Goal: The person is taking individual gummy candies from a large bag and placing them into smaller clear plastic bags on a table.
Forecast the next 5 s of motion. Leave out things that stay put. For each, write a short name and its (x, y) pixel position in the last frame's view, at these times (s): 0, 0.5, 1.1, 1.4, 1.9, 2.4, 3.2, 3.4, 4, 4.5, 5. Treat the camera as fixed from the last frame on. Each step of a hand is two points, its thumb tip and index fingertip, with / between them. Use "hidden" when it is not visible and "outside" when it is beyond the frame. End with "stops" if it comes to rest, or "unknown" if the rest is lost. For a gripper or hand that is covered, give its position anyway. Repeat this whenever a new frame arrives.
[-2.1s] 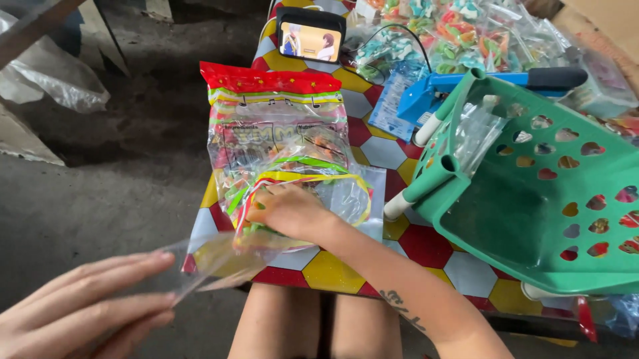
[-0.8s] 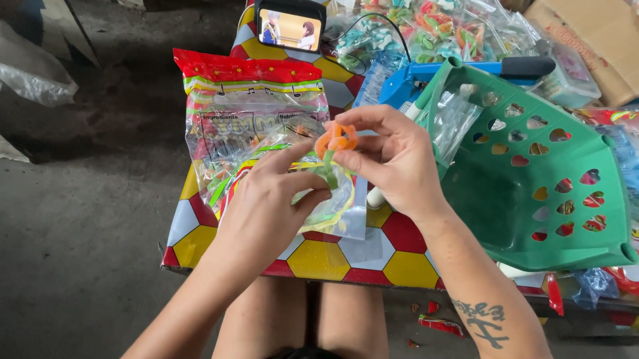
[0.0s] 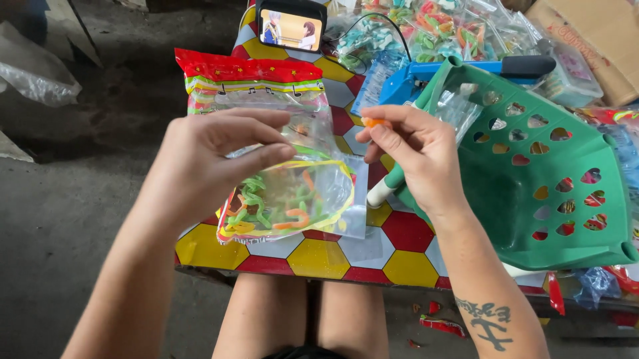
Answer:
small clear plastic bag: (295, 170) (266, 160) (242, 167) (234, 167) (229, 170) (232, 170) (237, 167) (269, 165) (314, 193) (313, 196) (267, 170)
bunch of mostly orange gummy worms: (374, 123) (358, 123) (231, 198) (224, 199) (218, 202) (222, 203) (228, 201) (278, 192) hidden hidden hidden
bunch of green gummy worms: hidden hidden hidden hidden hidden (275, 198) (280, 188) (328, 188) (313, 158) (311, 174) hidden
left hand: (290, 155)/(290, 145) (233, 122)/(236, 122) (232, 155)/(224, 142) (224, 153)/(213, 141) (225, 158)/(217, 146) (229, 160)/(222, 148) (228, 149)/(221, 138) (247, 145)/(242, 136) (320, 202)/(322, 196) (317, 206)/(316, 206) (268, 168)/(265, 159)
right hand: (374, 128)/(363, 115) (358, 133)/(365, 120) (312, 168)/(302, 159) (275, 226)/(258, 222) (291, 192)/(286, 188) (284, 205)/(279, 199) (292, 201)/(285, 188) (336, 195)/(335, 185) (322, 167)/(322, 159) (321, 174)/(310, 179) (317, 228)/(309, 226)

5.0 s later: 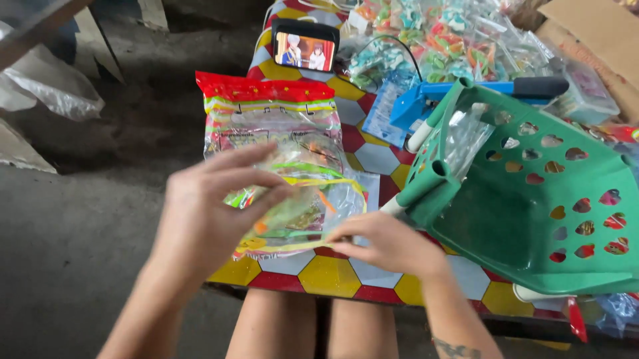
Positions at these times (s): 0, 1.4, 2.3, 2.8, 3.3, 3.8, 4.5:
small clear plastic bag: (288, 194) (248, 185) (333, 212) (328, 235) (387, 272) (458, 173) (459, 156)
bunch of green gummy worms: hidden (271, 214) (338, 190) hidden hidden hidden hidden
left hand: (289, 192)/(286, 184) (243, 159)/(231, 148) (347, 219)/(344, 219) (358, 249)/(362, 246) (409, 273)/(411, 231) (363, 276)/(374, 261) (343, 255)/(352, 246)
right hand: (332, 249)/(324, 247) (277, 218)/(269, 203) (346, 201)/(322, 175) (325, 283)/(336, 204) (360, 307)/(358, 280) (441, 209)/(440, 190) (436, 192)/(469, 162)

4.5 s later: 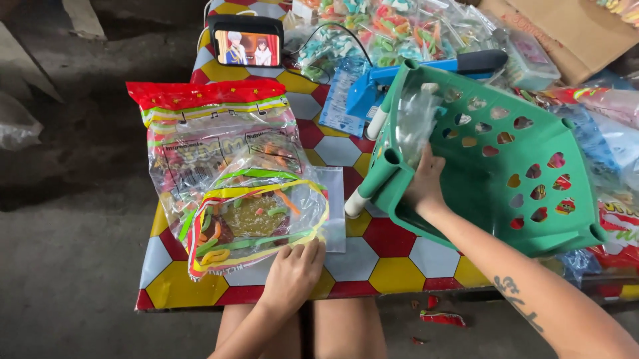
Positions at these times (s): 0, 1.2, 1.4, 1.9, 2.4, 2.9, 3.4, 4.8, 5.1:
small clear plastic bag: hidden (341, 258) (321, 284) (233, 300) (136, 278) (202, 254) (292, 222) (274, 222) (276, 229)
bunch of orange and green gummy worms: hidden hidden hidden hidden hidden (266, 208) (310, 152) (297, 134) (287, 135)
left hand: (311, 252)/(318, 242) (331, 274)/(346, 259) (312, 304)/(328, 295) (170, 330)/(204, 319) (87, 325)/(88, 308) (145, 280)/(139, 280) (280, 225)/(270, 233) (271, 201)/(268, 191) (273, 204)/(269, 195)
right hand: (396, 174)/(424, 140) (353, 258)/(357, 252) (326, 293)/(335, 282) (275, 293)/(278, 292) (229, 183)/(239, 188) (271, 208)/(269, 197) (319, 156)/(309, 142) (295, 146)/(293, 130) (282, 146)/(283, 125)

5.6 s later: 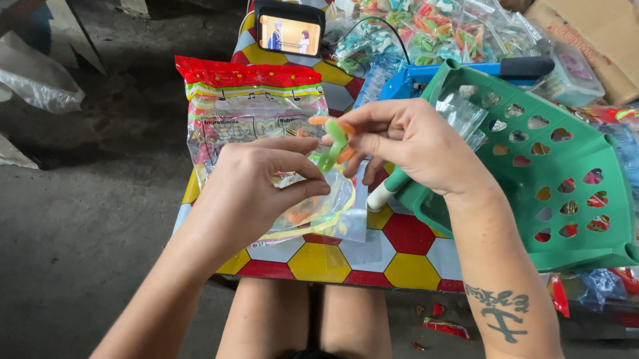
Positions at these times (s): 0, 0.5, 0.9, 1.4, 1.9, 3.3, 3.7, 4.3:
small clear plastic bag: (315, 199) (255, 176) (223, 196) (223, 190) (218, 189) (222, 187) (235, 188) (317, 196)
bunch of orange and green gummy worms: (335, 142) (257, 184) (221, 199) (218, 200) (210, 202) (212, 212) (229, 205) hidden
bunch of orange and green gummy worms: hidden hidden hidden hidden hidden (273, 194) (277, 189) (316, 167)
left hand: (326, 189)/(323, 186) (239, 195)/(230, 188) (201, 219)/(198, 212) (209, 208)/(201, 196) (209, 205)/(201, 199) (216, 187)/(205, 175) (229, 188)/(220, 175) (328, 200)/(327, 191)
right hand: (348, 142)/(328, 126) (333, 199)/(332, 185) (325, 192)/(306, 188) (309, 185)/(317, 198) (239, 218)/(244, 222) (282, 200)/(289, 206) (287, 198)/(282, 198) (331, 173)/(332, 181)

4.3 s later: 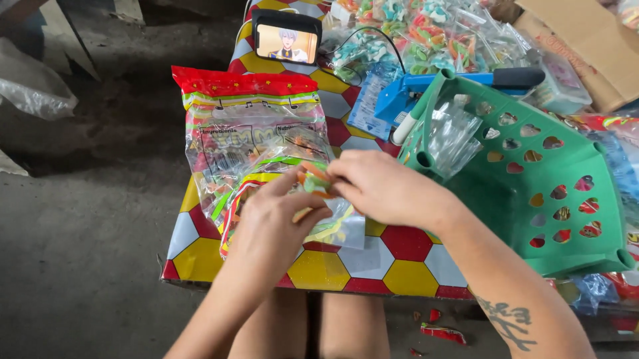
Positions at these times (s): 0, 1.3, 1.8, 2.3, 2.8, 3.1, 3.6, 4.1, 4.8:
small clear plastic bag: (318, 209) (281, 200) (267, 207) (245, 196) (241, 197) (248, 195) (252, 202) (249, 204) (287, 208)
bunch of orange and yellow gummy worms: hidden hidden hidden hidden hidden hidden (294, 200) (293, 208) (312, 165)
left hand: (328, 214)/(327, 205) (275, 210)/(272, 206) (273, 210)/(269, 207) (240, 202)/(236, 197) (235, 206)/(226, 200) (239, 203)/(234, 201) (244, 204)/(239, 199) (245, 203)/(240, 198) (298, 220)/(295, 218)

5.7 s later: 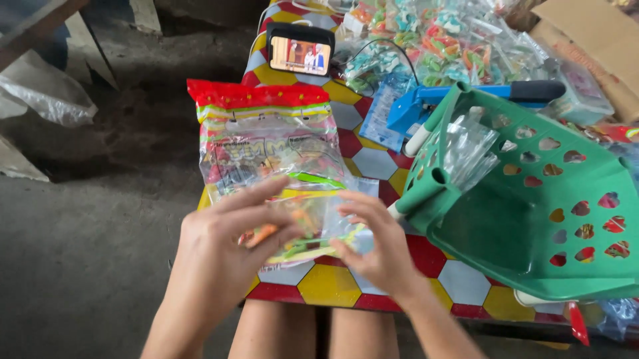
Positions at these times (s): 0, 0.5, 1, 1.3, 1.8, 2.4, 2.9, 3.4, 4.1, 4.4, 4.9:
small clear plastic bag: (290, 219) (400, 277) (483, 180) (462, 210) (467, 181) stops
small clear plastic bag: hidden hidden hidden hidden hidden hidden hidden hidden (376, 286) (361, 301) (212, 255)
left hand: (300, 232)/(292, 226) (399, 272)/(398, 242) (380, 284)/(388, 268) (382, 284)/(388, 269) (383, 282)/(386, 272) (380, 282)/(383, 272) (323, 241)/(329, 232) (348, 262)/(345, 259) (358, 290)/(368, 284) (355, 330)/(338, 325) (177, 305)/(186, 279)
right hand: (333, 241)/(339, 212) (391, 301)/(376, 285) (468, 222)/(471, 197) (443, 223)/(449, 220) (443, 193)/(462, 174) (439, 200)/(471, 159) (465, 184)/(514, 151) (566, 221)/(607, 197) (393, 287)/(379, 284) (384, 293)/(375, 274) (295, 187)/(298, 147)

